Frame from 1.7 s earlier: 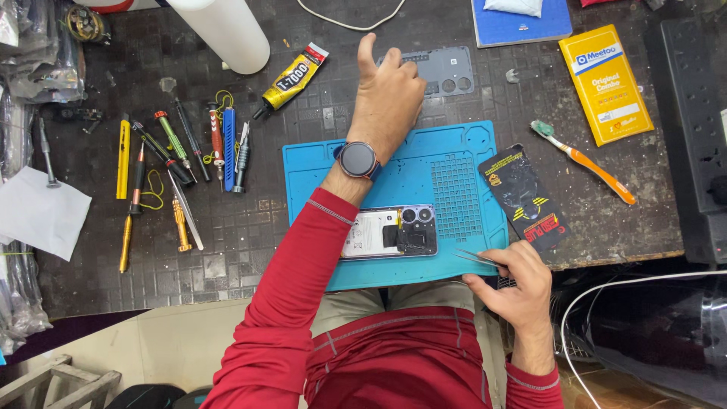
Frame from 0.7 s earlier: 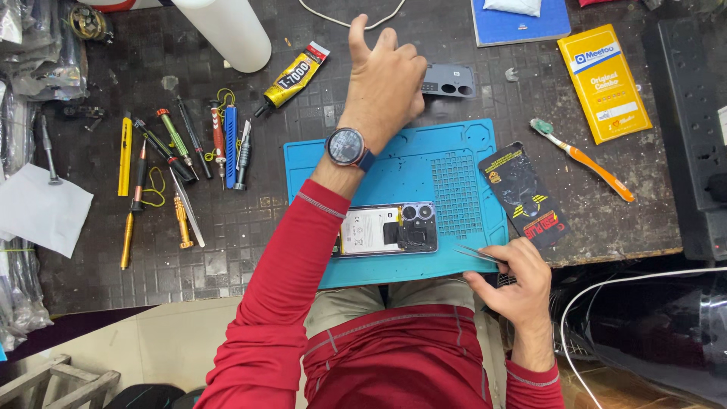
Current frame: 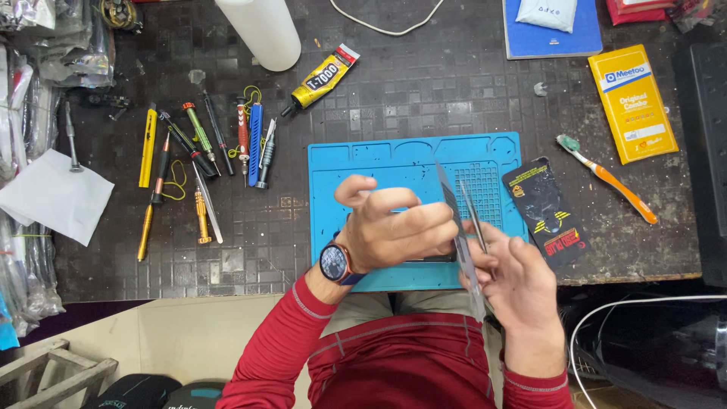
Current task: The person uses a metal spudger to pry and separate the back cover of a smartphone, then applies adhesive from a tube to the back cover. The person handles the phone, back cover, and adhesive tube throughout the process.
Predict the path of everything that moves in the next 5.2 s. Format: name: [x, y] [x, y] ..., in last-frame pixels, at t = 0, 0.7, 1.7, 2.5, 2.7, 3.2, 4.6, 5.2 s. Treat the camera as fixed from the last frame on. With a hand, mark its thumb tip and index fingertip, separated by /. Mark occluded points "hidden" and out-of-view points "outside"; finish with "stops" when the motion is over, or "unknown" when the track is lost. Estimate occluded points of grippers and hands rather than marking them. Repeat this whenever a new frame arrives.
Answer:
phone back cover: [461, 241] [468, 226] [457, 221] [446, 227] [445, 229] [450, 232] [451, 231] [459, 221]
metal tweezers: [474, 218] [513, 217] [497, 211] [484, 217] [484, 219] [488, 233] hidden [497, 232]
left hand: [453, 235]/[451, 230] [369, 204]/[363, 200] [401, 198]/[398, 189] [420, 212]/[413, 209] [418, 214]/[410, 211] [424, 216]/[418, 217] [420, 203]/[419, 201] [426, 224]/[425, 224]
right hand: [522, 237]/[462, 232] [476, 237]/[471, 221] [461, 227]/[460, 205] [444, 242]/[445, 217] [443, 245]/[445, 220] [446, 250]/[445, 227] [440, 249]/[444, 246] [452, 234]/[452, 225]

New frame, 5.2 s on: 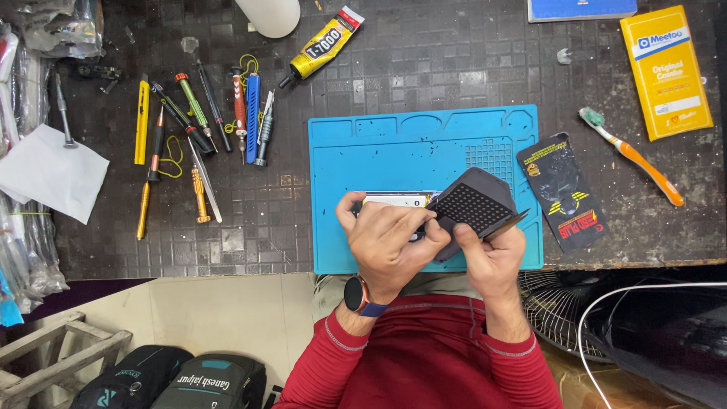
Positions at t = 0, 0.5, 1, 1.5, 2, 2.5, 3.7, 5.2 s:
metal tweezers: [508, 224] [521, 217] [522, 224] [515, 233] hidden hidden [536, 225] [512, 233]
left hand: [430, 216]/[428, 217] [432, 246]/[428, 246] [385, 190]/[371, 183] [439, 206]/[436, 201] [434, 208]/[429, 204] [438, 196]/[433, 199] [353, 170]/[357, 182] [431, 216]/[423, 216]
right hand: [458, 225]/[459, 214] [476, 222]/[476, 223] [472, 232]/[473, 219] [463, 236]/[469, 221] [456, 239]/[458, 240] [458, 223]/[464, 220] [488, 229]/[493, 207] [464, 235]/[470, 228]

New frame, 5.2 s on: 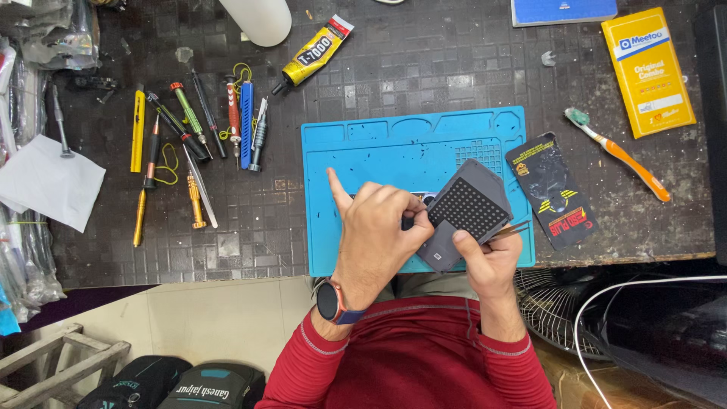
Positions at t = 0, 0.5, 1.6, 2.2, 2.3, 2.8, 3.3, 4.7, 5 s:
phone back cover: [461, 214] [464, 212] [477, 225] [449, 217] [437, 210] [412, 188] [410, 189] [398, 184] [399, 186]
metal tweezers: [507, 232] [508, 239] [551, 234] [514, 225] [518, 223] [499, 210] [475, 200] [555, 202] [550, 208]
left hand: [425, 216]/[417, 216] [423, 207]/[411, 212] [350, 147]/[347, 167] [453, 218]/[446, 209] [442, 204]/[442, 196] [414, 185]/[413, 180] [415, 185]/[410, 181] [398, 176]/[395, 178] [401, 176]/[398, 175]
right hand: [459, 235]/[465, 227] [461, 233]/[460, 222] [489, 238]/[490, 210] [469, 234]/[460, 223] [482, 222]/[461, 230] [448, 216]/[446, 210] [439, 213]/[441, 209] [514, 214]/[512, 233] [508, 213]/[504, 218]

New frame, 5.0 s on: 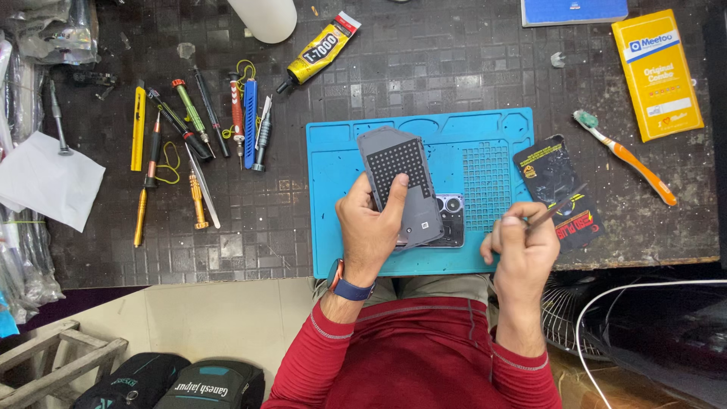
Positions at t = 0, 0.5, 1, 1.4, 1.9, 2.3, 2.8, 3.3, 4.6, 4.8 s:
phone back cover: [401, 186] [416, 194] [422, 197] [423, 197] [436, 216] [440, 215] [511, 201] [538, 187] [536, 194] [516, 237]
metal tweezers: [553, 210] [465, 190] [462, 192] [555, 189] [512, 189] [504, 187] [583, 182] [585, 186] [583, 181] [624, 270]
left hand: [403, 176]/[400, 175] [422, 190]/[414, 188] [427, 194]/[421, 189] [426, 194]/[422, 188] [441, 214]/[434, 199] [444, 215]/[434, 202] [380, 194]/[387, 195] [391, 195]/[394, 198] [419, 259]/[405, 210] [428, 223]/[423, 183]
right hand: [510, 215]/[507, 219] [446, 204]/[451, 196] [455, 199]/[455, 200] [512, 192]/[512, 190] [476, 190]/[477, 188] [487, 189]/[480, 197] [547, 189]/[536, 197] [551, 196]/[548, 212] [547, 189]/[542, 190] [560, 230]/[569, 223]

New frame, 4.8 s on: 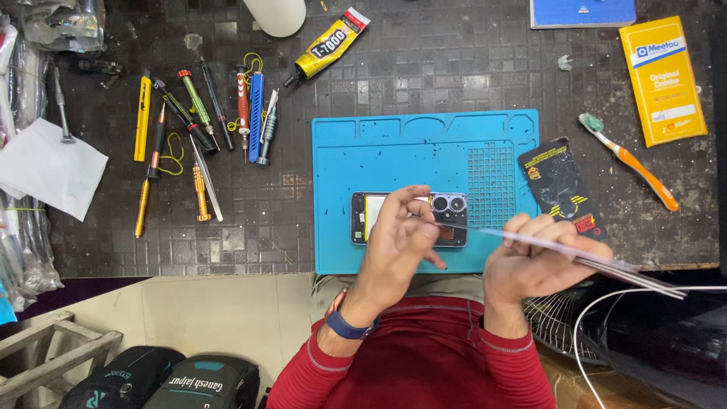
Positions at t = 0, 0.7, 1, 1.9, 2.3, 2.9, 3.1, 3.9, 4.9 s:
phone back cover: [525, 241] [381, 186] [414, 183] [407, 183] stops
metal tweezers: [632, 278] [529, 266] [588, 201] [504, 183] [396, 198] [216, 136] [221, 125] stops
yellow T-7000 glue tube: [331, 44] [331, 44] [331, 44] [331, 44] [331, 44] [331, 44] [331, 44] [346, 47] [502, 214]
small black glue cap: [290, 81] [290, 81] [290, 81] [290, 81] [290, 81] [290, 81] [290, 81] [305, 80] [417, 189]
left hand: [437, 224]/[432, 183] [377, 204]/[391, 168] [427, 231]/[421, 163] [447, 232]/[431, 177] [401, 204]/[411, 203] [234, 161]/[179, 141] [253, 158]/[184, 140] [328, 77]/[314, 54] [447, 213]/[462, 186]
right hand: [567, 235]/[577, 229] [489, 234]/[508, 229] [529, 202]/[544, 195] [485, 210]/[509, 167] [437, 236]/[441, 198] [509, 212]/[472, 208] [510, 211]/[472, 209] [503, 215]/[472, 212] [535, 209]/[499, 204]

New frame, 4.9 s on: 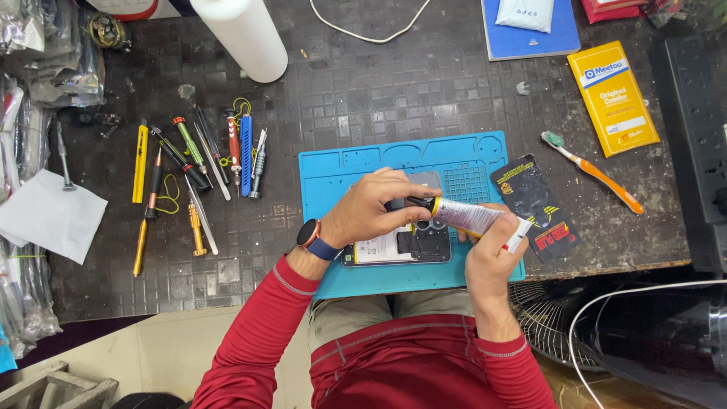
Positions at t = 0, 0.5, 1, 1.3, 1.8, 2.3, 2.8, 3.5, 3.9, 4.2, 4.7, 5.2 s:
phone back cover: [409, 187] [409, 187] [409, 187] [409, 187] [395, 180] [395, 208] [350, 157] [295, 128] stops
yellow T-7000 glue tube: [477, 220] [480, 223] [516, 221] [517, 214] [510, 208] [517, 208] [510, 211] [384, 206] [374, 202] [364, 202] stops
small black glue cap: [398, 204] [398, 214] [352, 142] [343, 123] stops
left hand: [426, 223]/[436, 197] [423, 238]/[431, 212] [360, 152]/[361, 137] [392, 199]/[389, 161] [399, 218]/[391, 167] [390, 185]/[409, 192] [319, 142]/[370, 147] [257, 118]/[292, 93] [259, 117]/[297, 96] [259, 116]/[298, 94] [263, 117]/[301, 97] [262, 114]/[304, 98]
right hand: [506, 213]/[475, 212] [521, 213]/[461, 215] [565, 217]/[516, 212] [569, 216]/[515, 194] [551, 204]/[499, 181] [547, 208]/[507, 185] [526, 205]/[492, 182] [396, 192]/[379, 200] [377, 189]/[369, 195] [368, 207]/[362, 188] stops

